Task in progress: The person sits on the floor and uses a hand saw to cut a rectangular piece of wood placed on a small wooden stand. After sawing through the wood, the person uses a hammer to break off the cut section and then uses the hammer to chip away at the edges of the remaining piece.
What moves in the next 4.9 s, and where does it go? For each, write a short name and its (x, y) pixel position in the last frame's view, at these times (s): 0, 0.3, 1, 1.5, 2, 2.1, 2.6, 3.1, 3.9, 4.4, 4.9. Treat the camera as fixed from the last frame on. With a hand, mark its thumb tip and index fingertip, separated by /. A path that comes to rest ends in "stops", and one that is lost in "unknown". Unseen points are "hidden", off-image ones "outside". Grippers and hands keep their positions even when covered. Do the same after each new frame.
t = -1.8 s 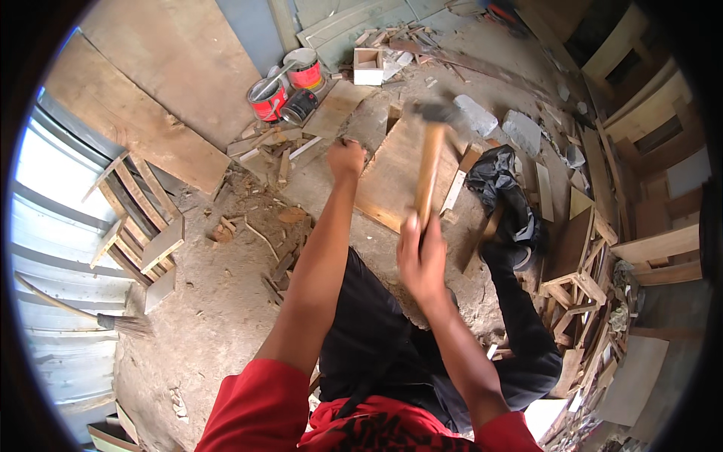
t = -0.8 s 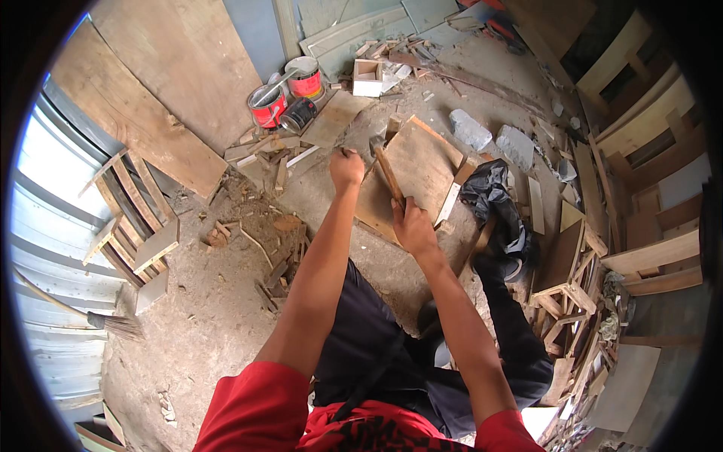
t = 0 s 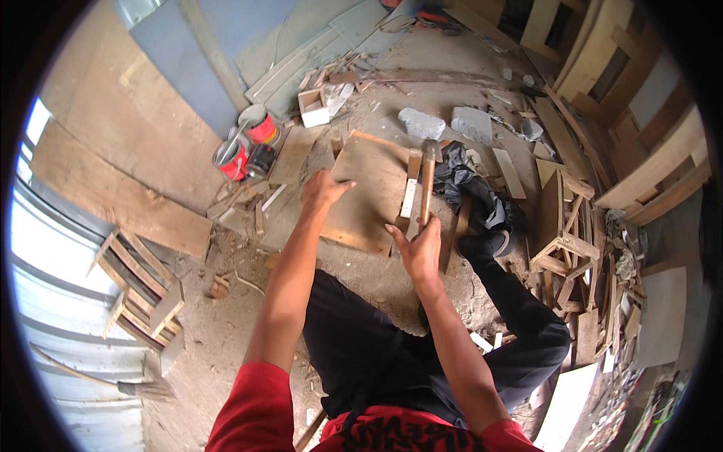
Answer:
wooden-handled hammer: (428, 186) (407, 188) (447, 248) (448, 273) (455, 270) (455, 273) hidden hidden hidden hidden (458, 291)
rectangular plywood board: (366, 192) (376, 183) (363, 182) (514, 227) (524, 293) (511, 293) (504, 280) (527, 279) (542, 282) (590, 319) (567, 298)
orange-handled hand saw: hidden hidden hidden hidden (549, 387) (549, 387) (549, 387) (549, 387) (549, 387) (549, 387) (545, 363)
left hand: (354, 186)/(330, 181) (345, 170)/(332, 177) (273, 194)/(271, 185) (328, 216)/(335, 207) (422, 273)/(416, 261) (420, 272)/(416, 264) (457, 301)/(458, 284) (412, 262)/(398, 253) (413, 263)/(412, 263) (453, 259)/(447, 255) (431, 263)/(420, 254)
right hand: (392, 228)/(424, 218) (391, 216)/(411, 224) (444, 270)/(449, 272) (438, 286)/(443, 292) (448, 282)/(450, 292) (450, 283)/(459, 289) (466, 265)/(455, 276) (488, 259)/(476, 266) (508, 260)/(504, 258) (572, 352)/(568, 353) (530, 316)/(539, 327)

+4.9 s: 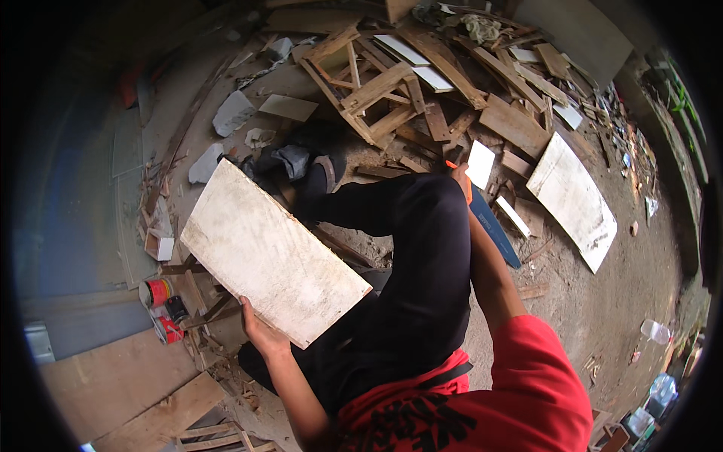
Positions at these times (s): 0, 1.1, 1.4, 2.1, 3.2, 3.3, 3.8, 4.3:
rectangular plywood board: (271, 253) (239, 308) (246, 320) (235, 319) (204, 276) (206, 276) (212, 271) (217, 271)
orange-handled hand saw: (480, 211) (245, 266) (276, 251) (300, 238) (233, 300) (232, 301) (220, 303) (225, 305)
left hand: (241, 298)/(251, 284) (233, 348)/(241, 327) (240, 358)/(247, 338) (225, 358)/(234, 348) (184, 300)/(190, 304) (188, 298)/(193, 303) (194, 295)/(200, 300) (200, 294)/(203, 300)
right hand: (436, 174)/(458, 170) (323, 249)/(326, 218) (314, 277)/(309, 250) (335, 278)/(332, 269) (290, 324)/(298, 325) (290, 325)/(298, 326) (283, 332)/(290, 332) (277, 335)/(288, 336)

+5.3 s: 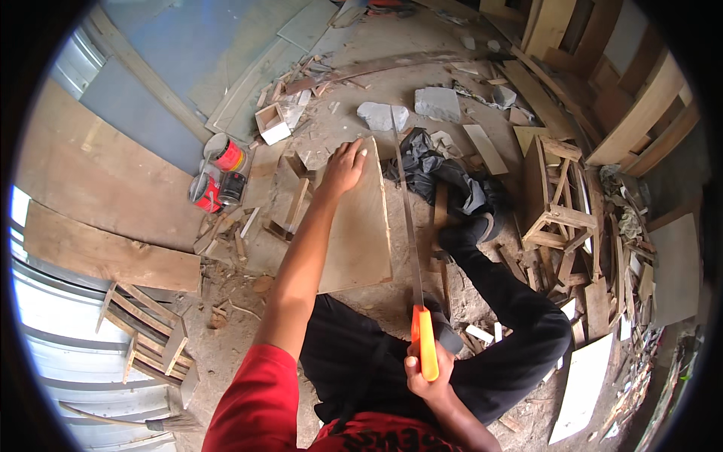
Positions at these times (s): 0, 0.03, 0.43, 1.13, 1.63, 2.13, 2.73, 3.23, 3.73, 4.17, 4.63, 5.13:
rectangular plywood board: (352, 220) (355, 220) (356, 230) (366, 233) (366, 231) (366, 235) (362, 237) (360, 239) (362, 237) (365, 239) (360, 237) (362, 234)
orange-handled hand saw: (413, 266) (415, 263) (425, 261) (422, 253) (416, 234) (411, 232) (409, 225) (410, 218) (406, 208) (403, 195) (397, 186) (397, 192)
right hand: (406, 350)/(416, 351) (408, 351)/(417, 351) (423, 345)/(427, 344) (428, 319)/(433, 329) (420, 284)/(427, 298) (409, 288)/(419, 301) (408, 282)/(418, 297) (409, 267)/(418, 287) (402, 258)/(410, 277) (406, 256)/(409, 258) (401, 244)/(404, 249) (403, 254)/(406, 255)

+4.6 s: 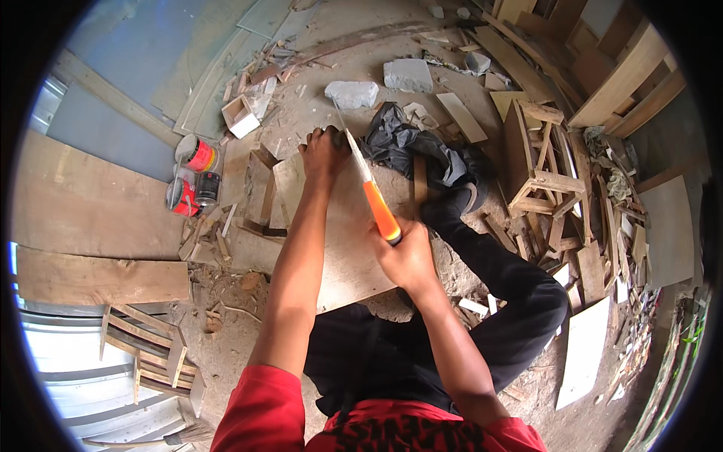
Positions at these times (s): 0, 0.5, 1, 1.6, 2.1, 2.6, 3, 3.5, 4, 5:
orange-handled hand saw: (365, 175) (366, 182) (369, 191) (365, 176) (351, 150) (352, 153) (382, 217) (373, 191) (354, 154) (374, 197)
left hand: (345, 137)/(334, 135) (337, 135)/(330, 139) (333, 131)/(330, 139) (337, 131)/(333, 140) (339, 134)/(335, 141) (339, 139)/(332, 142) (336, 131)/(329, 139) (335, 129)/(329, 138) (341, 128)/(336, 141) (329, 133)/(329, 138)
right hand: (376, 236)/(380, 240) (380, 247)/(383, 247) (381, 248)/(385, 254) (378, 231)/(379, 233) (356, 195)/(363, 196) (355, 205)/(366, 209) (391, 282)/(392, 285) (384, 241)/(387, 247) (368, 198)/(377, 209) (384, 242)/(392, 257)

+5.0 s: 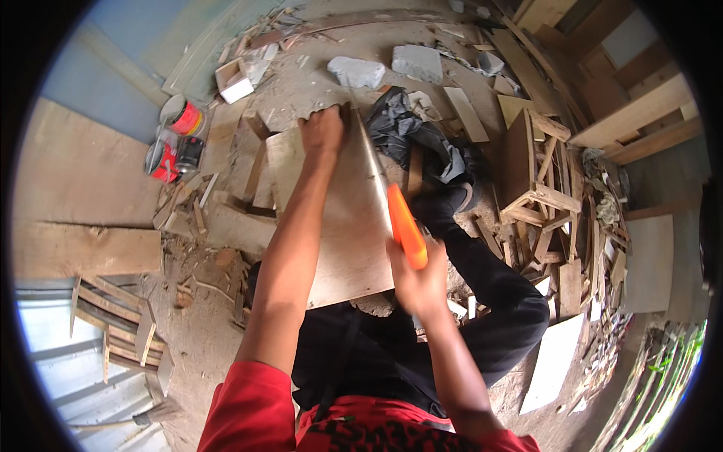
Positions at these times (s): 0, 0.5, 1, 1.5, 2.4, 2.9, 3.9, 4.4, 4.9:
rectangular plywood board: (337, 212) (353, 211) (351, 206) (348, 207) (361, 213) (357, 208) (332, 214) (332, 216) (356, 212)
orange-handled hand saw: (386, 186) (410, 231) (398, 197) (372, 133) (412, 233) (388, 174) (360, 111) (378, 165) (407, 217)
left hand: (339, 107)/(337, 112) (360, 104)/(353, 114) (352, 102)/(348, 118) (344, 99)/(340, 111) (351, 106)/(344, 113) (345, 108)/(344, 110) (343, 109)/(329, 111) (346, 112)/(333, 114) (347, 108)/(343, 110)
right hand: (391, 237)/(396, 253) (422, 301)/(419, 311) (416, 264)/(416, 280) (384, 180)/(389, 196) (434, 312)/(426, 290) (400, 227)/(403, 240) (352, 142)/(368, 161) (373, 216)/(381, 228) (418, 273)/(418, 291)

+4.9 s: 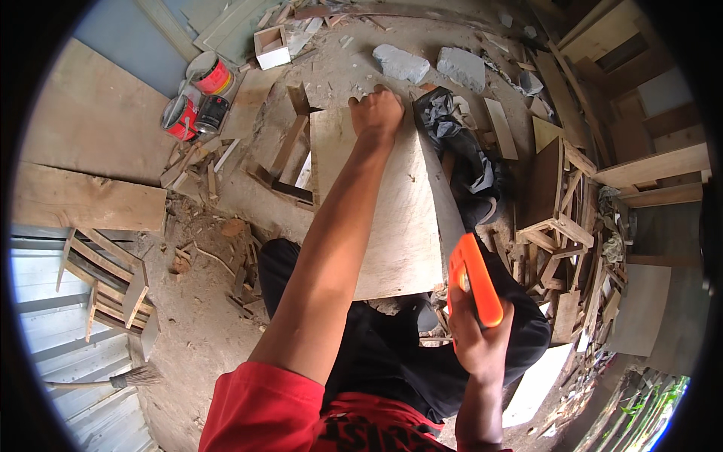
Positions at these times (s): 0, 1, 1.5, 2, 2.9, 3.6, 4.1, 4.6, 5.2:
rectangular plywood board: (378, 206) (358, 203) (338, 206) (352, 204) (356, 205) (373, 202) (374, 203) (377, 205) (380, 206)
orange-handled hand saw: (452, 226) (425, 149) (417, 113) (422, 113) (436, 201) (440, 244) (440, 178) (443, 236) (449, 209)
left hand: (388, 98)/(381, 99) (379, 95)/(369, 96) (380, 100)/(368, 98) (388, 101)/(372, 100) (377, 97)/(369, 102) (402, 84)/(392, 96) (400, 94)/(396, 102) (404, 92)/(397, 100) (408, 97)/(403, 100)
right hand: (455, 284)/(451, 302) (413, 199)/(420, 217) (399, 162)/(403, 167) (406, 159)/(412, 173) (425, 260)/(423, 274) (428, 335)/(447, 308) (437, 242)/(445, 250) (441, 325)/(443, 312) (451, 288)/(446, 284)

